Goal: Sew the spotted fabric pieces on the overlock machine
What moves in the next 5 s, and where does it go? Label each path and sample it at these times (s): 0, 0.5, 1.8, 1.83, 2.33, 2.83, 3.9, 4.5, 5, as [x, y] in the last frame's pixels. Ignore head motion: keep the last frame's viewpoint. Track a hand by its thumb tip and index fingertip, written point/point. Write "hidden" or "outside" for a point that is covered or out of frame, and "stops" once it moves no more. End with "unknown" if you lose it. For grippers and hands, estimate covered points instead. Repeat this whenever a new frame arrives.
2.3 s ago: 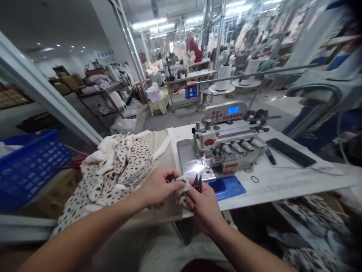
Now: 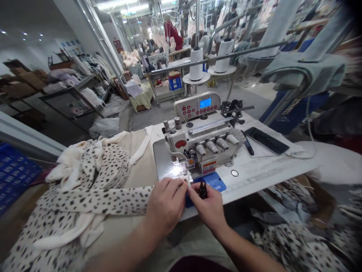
spotted fabric strip: [122, 201] [118, 204] [121, 198] [122, 198] [126, 197] [120, 199] [119, 218] [119, 227] [121, 230]
black thread snips: [203, 190] [196, 181] [192, 172] [192, 172] [195, 179] [208, 202] hidden [160, 218] [165, 224]
left hand: [184, 193]/[190, 185] [185, 192]/[188, 187] [185, 186]/[187, 179] [184, 187]/[187, 179] [183, 188]/[186, 177] [177, 179]/[176, 172] [190, 197]/[200, 194] [96, 232]/[101, 236] [85, 182]/[83, 183]
right hand: [191, 187]/[191, 191] [199, 179]/[203, 187] [194, 173]/[199, 180] [194, 173]/[199, 180] [198, 176]/[203, 185] [209, 207]/[207, 207] unknown

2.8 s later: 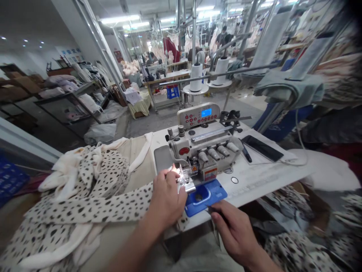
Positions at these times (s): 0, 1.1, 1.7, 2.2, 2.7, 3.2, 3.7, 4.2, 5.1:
spotted fabric strip: [126, 207] [123, 228] [122, 239] [123, 242] stops
spotted fabric strip: hidden hidden hidden [74, 191] [17, 173] [97, 190] outside [201, 212] [224, 207]
black thread snips: [212, 210] hidden [162, 228] [167, 236] [174, 233] [173, 226] [240, 215] [250, 176] [199, 223]
left hand: [180, 186]/[179, 179] [193, 205]/[203, 201] [93, 247]/[99, 251] [82, 191]/[79, 192] outside [84, 164]/[100, 139] outside/[236, 252] [155, 212]/[154, 202] [192, 264]/[183, 241]

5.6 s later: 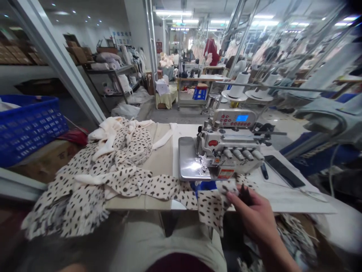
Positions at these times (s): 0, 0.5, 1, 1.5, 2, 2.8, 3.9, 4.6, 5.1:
spotted fabric strip: [156, 186] [156, 186] [154, 184] [142, 182] [143, 181] [150, 172] [162, 190] [166, 192] [151, 175]
spotted fabric strip: [214, 202] [219, 205] [228, 200] [228, 195] [229, 193] [205, 184] [232, 184] stops
black thread snips: [245, 196] [249, 192] [229, 181] [190, 186] [191, 186] [203, 199] [209, 187] [205, 187] [206, 185]
right hand: [228, 194]/[229, 194] [235, 190]/[235, 187] [219, 180]/[217, 180] [182, 186]/[182, 189] [184, 186]/[183, 189] [195, 197]/[192, 193] [196, 186]/[198, 186] [195, 183]/[197, 190] [196, 184]/[197, 186]

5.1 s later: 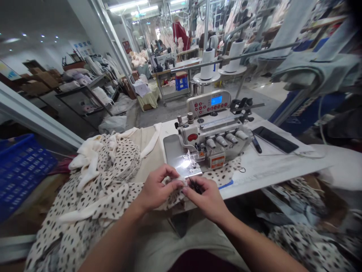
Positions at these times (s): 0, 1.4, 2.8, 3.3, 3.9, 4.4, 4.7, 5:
spotted fabric strip: [136, 194] [152, 202] [153, 202] [146, 204] [138, 199] [153, 208] [151, 211] [136, 207]
spotted fabric strip: [221, 176] [207, 178] [221, 163] [213, 175] [216, 175] [218, 174] [220, 173] [227, 175]
black thread snips: [195, 187] [205, 170] [201, 164] [209, 185] [189, 184] [216, 184] [224, 182] [216, 185]
left hand: [181, 182]/[176, 178] [193, 182]/[199, 175] [194, 180]/[197, 169] [188, 175]/[190, 167] [169, 169]/[164, 159] [204, 197]/[210, 187] [215, 196]/[219, 190] [202, 200]/[200, 197]
right hand: [183, 189]/[186, 190] [210, 170]/[211, 180] [203, 165]/[207, 172] [215, 189]/[214, 194] [190, 185]/[183, 183] [208, 182]/[207, 178] [212, 180]/[212, 177] [199, 195]/[201, 177]

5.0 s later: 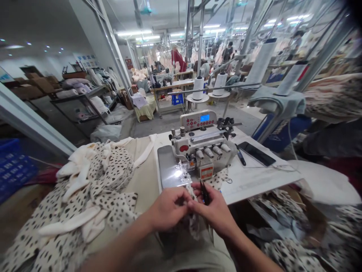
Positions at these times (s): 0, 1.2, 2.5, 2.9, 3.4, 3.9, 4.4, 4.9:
spotted fabric strip: [127, 215] [135, 203] stops
spotted fabric strip: [214, 183] [178, 196] [184, 213] [186, 207] [187, 208] [189, 206] [180, 176] [177, 173]
black thread snips: [204, 193] hidden [192, 196] [199, 193] stops
left hand: [191, 207]/[190, 205] [169, 158]/[171, 151] [179, 198]/[185, 187] [182, 191]/[184, 177] [186, 196]/[191, 185] [187, 196]/[192, 185] [186, 197]/[191, 187] [188, 197]/[192, 188]
right hand: [189, 202]/[191, 186] [210, 247]/[212, 248] [181, 200]/[182, 201] [188, 193]/[186, 193] [190, 190]/[186, 194] stops

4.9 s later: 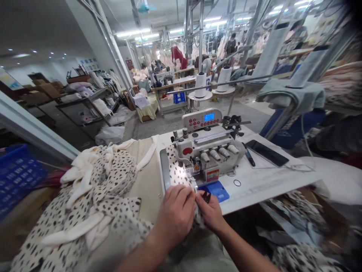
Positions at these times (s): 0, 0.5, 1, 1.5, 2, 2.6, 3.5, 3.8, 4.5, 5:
spotted fabric strip: [132, 227] [132, 227] [132, 227] [132, 227] [132, 227] [132, 227] [145, 208] [146, 210] [144, 220] [140, 228]
spotted fabric strip: [181, 177] [179, 175] [187, 226] [188, 219] [185, 203] [182, 174] [171, 167] [168, 169] [171, 171] [174, 171]
left hand: [193, 205]/[198, 194] [190, 203]/[196, 192] [186, 195]/[192, 188] [187, 193]/[193, 184] [184, 182]/[187, 175] [186, 194]/[193, 190] [190, 192]/[192, 189] [190, 193]/[195, 188] [177, 239]/[183, 240] [191, 206]/[198, 199]
right hand: [196, 195]/[193, 201] [193, 198]/[190, 199] [190, 199]/[189, 204] [192, 197]/[190, 197] [189, 198]/[189, 198] [189, 196]/[189, 199] [190, 196]/[190, 199] [192, 194]/[192, 196] [195, 198]/[198, 198] [195, 201]/[194, 198]

